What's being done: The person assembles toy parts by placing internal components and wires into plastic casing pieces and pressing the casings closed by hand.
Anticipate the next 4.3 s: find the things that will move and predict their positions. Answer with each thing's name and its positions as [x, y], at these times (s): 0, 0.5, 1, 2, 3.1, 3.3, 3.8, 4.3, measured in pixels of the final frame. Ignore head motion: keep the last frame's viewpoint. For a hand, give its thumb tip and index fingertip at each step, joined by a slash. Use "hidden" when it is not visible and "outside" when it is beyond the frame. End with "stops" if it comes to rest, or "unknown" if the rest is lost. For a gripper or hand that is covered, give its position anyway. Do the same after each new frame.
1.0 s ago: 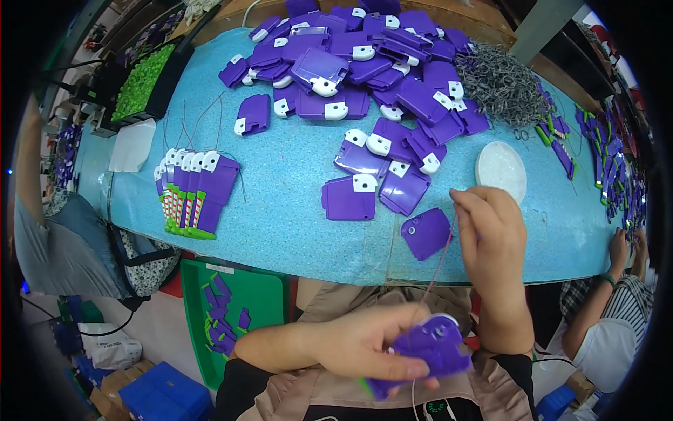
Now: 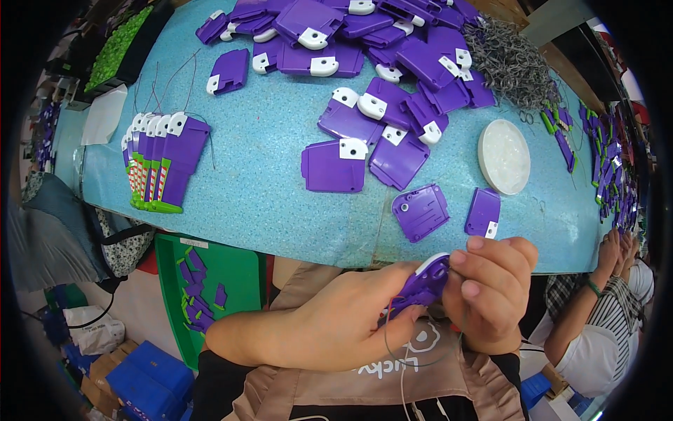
purple toy casing with striped leg and wires: [423, 286] [422, 287] [430, 321] [374, 265] [384, 264] [384, 268] [396, 269] [432, 255]
small metal torsion spring: [527, 118] [527, 118] [527, 118] [527, 118] [527, 118] [541, 151] [556, 157] [521, 237]
left hand: [419, 316]/[433, 279] [416, 318]/[429, 282] [411, 358]/[424, 336] [380, 301]/[393, 275] [388, 287]/[396, 255] [387, 291]/[396, 262] [399, 294]/[411, 266] [430, 280]/[439, 257]
right hand: [445, 278]/[467, 285] [444, 276]/[469, 277] [459, 269]/[457, 254] [477, 215]/[493, 163] [543, 158]/[542, 153] [539, 160]/[540, 148] [549, 162]/[542, 158] [502, 242]/[487, 237]

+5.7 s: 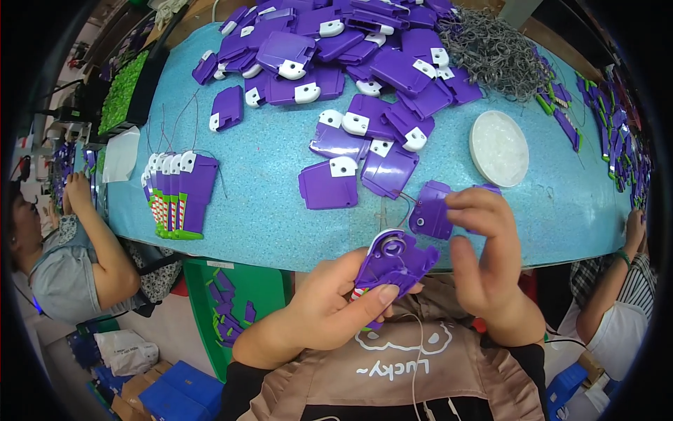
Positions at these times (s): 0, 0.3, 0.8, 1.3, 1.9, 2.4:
purple toy casing with striped leg and wires: [392, 269] [377, 250] [400, 275] [405, 307] [384, 264] [384, 256]
purple casing cover with white corner: [432, 210] [428, 260] [404, 272] [404, 318] [384, 271] [383, 263]
small metal torsion spring: [392, 247] [367, 227] hidden hidden hidden hidden
left hand: [392, 291]/[404, 266] [376, 279]/[387, 243] [408, 308]/[411, 256] [401, 329]/[409, 295] [353, 283]/[377, 252] [353, 270]/[374, 230]
right hand: [453, 244]/[453, 213] [436, 288]/[425, 273] [416, 275]/[422, 244] [396, 337]/[424, 305] [400, 297]/[422, 247] [402, 295]/[444, 220]

